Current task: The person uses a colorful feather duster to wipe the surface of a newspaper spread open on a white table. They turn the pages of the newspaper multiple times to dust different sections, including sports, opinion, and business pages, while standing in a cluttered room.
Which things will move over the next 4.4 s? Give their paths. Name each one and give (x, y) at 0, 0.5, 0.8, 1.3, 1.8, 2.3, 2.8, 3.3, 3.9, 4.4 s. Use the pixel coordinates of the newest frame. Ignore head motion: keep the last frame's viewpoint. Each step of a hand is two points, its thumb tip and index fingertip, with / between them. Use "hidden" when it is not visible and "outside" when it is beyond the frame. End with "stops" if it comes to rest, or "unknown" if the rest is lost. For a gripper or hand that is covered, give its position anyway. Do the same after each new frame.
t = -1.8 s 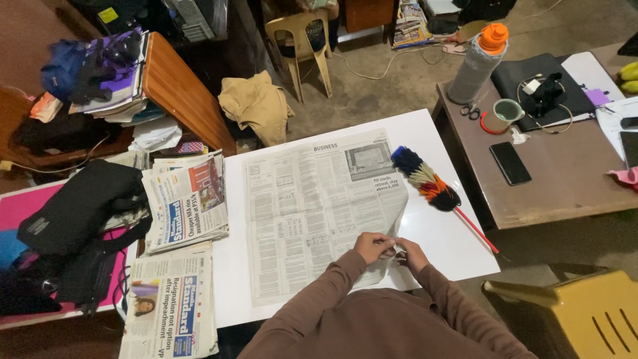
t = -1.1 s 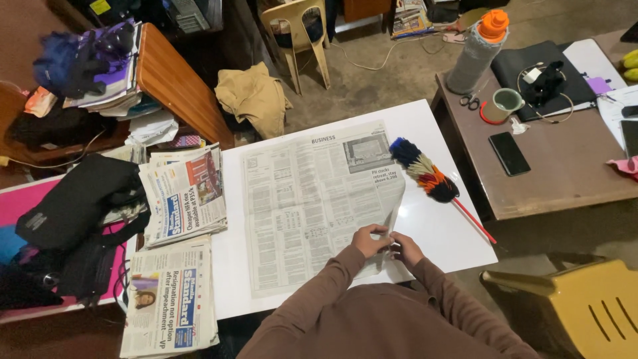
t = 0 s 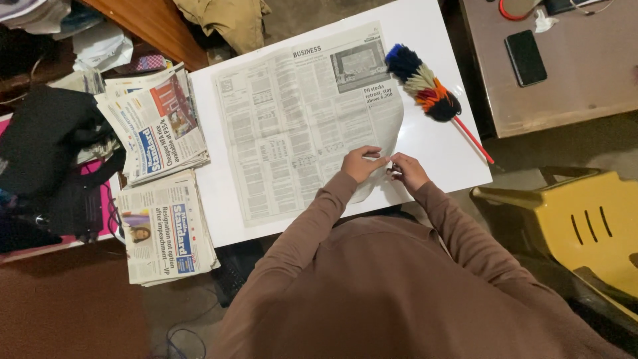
open newspaper: (309, 124) (308, 130) (308, 130) (309, 136) (319, 142) (320, 141) (313, 142) stops
colorful feather duster with red handle: (431, 94) (431, 94) (431, 94) (431, 94) (431, 94) (431, 94) (431, 94) (422, 100) (345, 153) (329, 165)
left hand: (387, 158)/(380, 150) (381, 160)/(380, 151) (389, 161)/(379, 154) (363, 156)/(363, 148) (296, 179)/(295, 177) (258, 205)/(255, 206) (237, 220)/(232, 220) (326, 209)/(326, 183) (330, 199)/(322, 172) (321, 228)/(314, 199)
right hand: (394, 155)/(389, 163) (387, 165)/(386, 172) (387, 171)/(385, 174) (401, 170)/(410, 176) (418, 190)/(410, 183) (413, 186)/(411, 186) (410, 190)/(411, 186) (439, 136)/(454, 115) (385, 157)/(385, 152) (370, 154)/(366, 152)

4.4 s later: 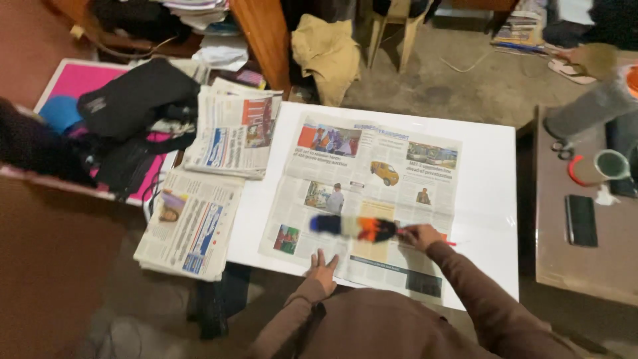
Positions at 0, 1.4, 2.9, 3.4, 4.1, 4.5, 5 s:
colorful feather duster with red handle: (365, 229) (345, 227) (318, 143) (370, 186) (376, 244) (415, 259) (362, 271)
left hand: (332, 285)/(336, 254) (333, 283)/(335, 257) (327, 279)/(331, 260) (324, 284)/(333, 265) (331, 275)/(339, 245) (354, 271)/(359, 239) (334, 272)/(347, 259)
right hand: (404, 234)/(400, 231) (386, 238)/(386, 237) (348, 158)/(356, 165) (417, 188)/(416, 190) (419, 272)/(415, 272) (422, 310)/(420, 309) (376, 315)/(374, 316)

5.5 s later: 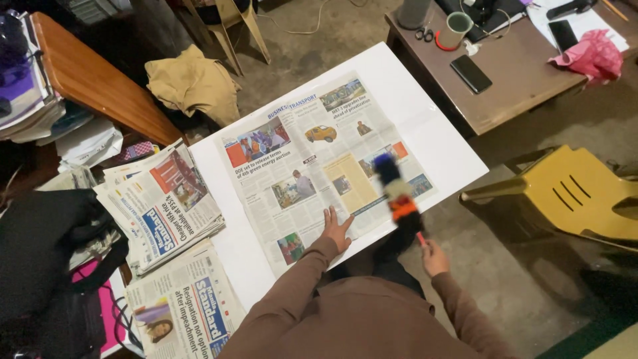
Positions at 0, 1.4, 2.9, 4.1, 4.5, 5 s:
colorful feather duster with red handle: (402, 205) (400, 128) (395, 82) (407, 214) (408, 171) (414, 123)
left hand: (349, 241)/(353, 215) (351, 226)/(343, 220) (363, 212)/(347, 214) (340, 232)/(335, 212) (342, 229)/(338, 213) (403, 216)/(399, 204)
right hand: (424, 244)/(425, 241) (418, 160)/(418, 159) (418, 110)/(416, 112) (421, 257)/(422, 253) (435, 203)/(435, 202) (443, 147)/(448, 133)

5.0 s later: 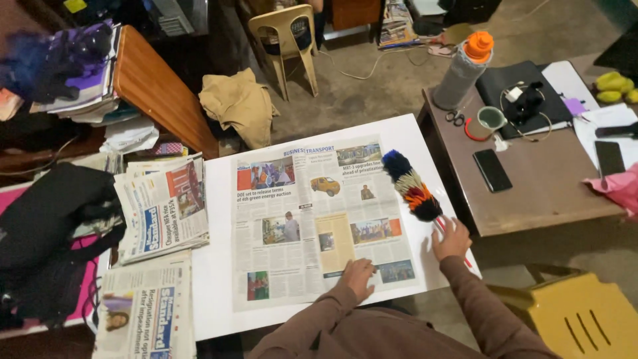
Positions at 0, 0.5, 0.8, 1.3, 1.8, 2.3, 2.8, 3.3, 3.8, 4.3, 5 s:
left hand: (372, 287)/(373, 273) (399, 284)/(394, 260) (400, 280)/(392, 258) (409, 270)/(385, 233) (370, 250)/(376, 241) (348, 251)/(346, 249) (320, 248)/(318, 242) (271, 254)/(269, 255) (249, 287)/(251, 294) (237, 297)/(237, 297) (339, 275)/(327, 249)
right hand: (436, 229)/(444, 217) (400, 249)/(408, 242) (400, 249)/(409, 235) (385, 241)/(400, 229) (389, 230)/(389, 236) (399, 244)/(404, 255) (402, 248)/(406, 258) (401, 244)/(407, 253) (401, 242)/(408, 252) (408, 239)/(412, 252) (368, 285)/(365, 251)

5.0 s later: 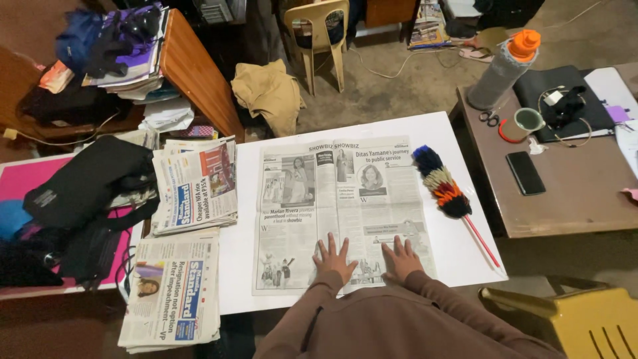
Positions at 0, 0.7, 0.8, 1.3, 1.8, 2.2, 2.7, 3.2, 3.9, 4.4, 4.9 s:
colorful feather duster with red handle: (446, 191) (443, 193) (440, 191) (383, 216) (354, 230) (327, 225) (307, 252) (303, 146) (309, 238) (373, 139) (310, 150)
left hand: (358, 263)/(347, 237) (360, 269)/(349, 242) (360, 270)/(348, 242) (360, 269)/(349, 241) (342, 269)/(335, 245) (332, 292)/(325, 275) (332, 295)/(325, 269) (328, 296)/(324, 273) (326, 297)/(325, 279) stops
right hand: (385, 278)/(384, 244) (459, 239)/(465, 235) (455, 236)/(458, 234) (413, 254)/(413, 255) (395, 255)/(394, 257) (373, 220)/(371, 218) (345, 227)/(342, 224) (339, 172)/(339, 171) (353, 243)/(357, 242) (388, 168)/(393, 171) (343, 166)/(345, 166)

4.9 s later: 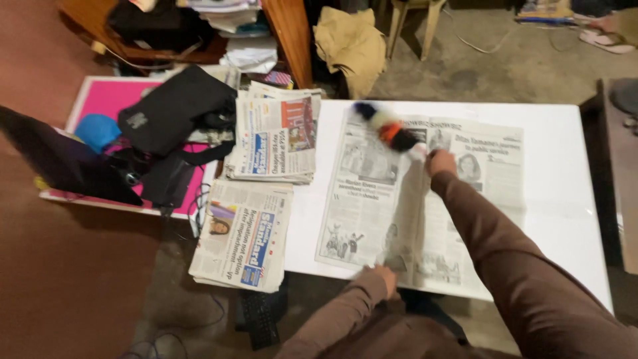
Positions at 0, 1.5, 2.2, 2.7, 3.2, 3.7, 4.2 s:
colorful feather duster with red handle: (390, 131) (455, 261) (437, 270) (457, 261) (490, 210) (480, 171) (447, 139)
left hand: (397, 298)/(394, 273) (409, 284)/(424, 269) (408, 277)/(417, 259) (407, 277)/(420, 255) (410, 279)/(425, 254) (420, 276)/(427, 254) (435, 271)/(425, 254)
right hand: (428, 155)/(429, 156) (475, 317)/(472, 317) (463, 316)/(465, 313) (473, 310)/(475, 311) (485, 252)/(489, 251) (485, 214)/(483, 217) (473, 167)/(472, 168)

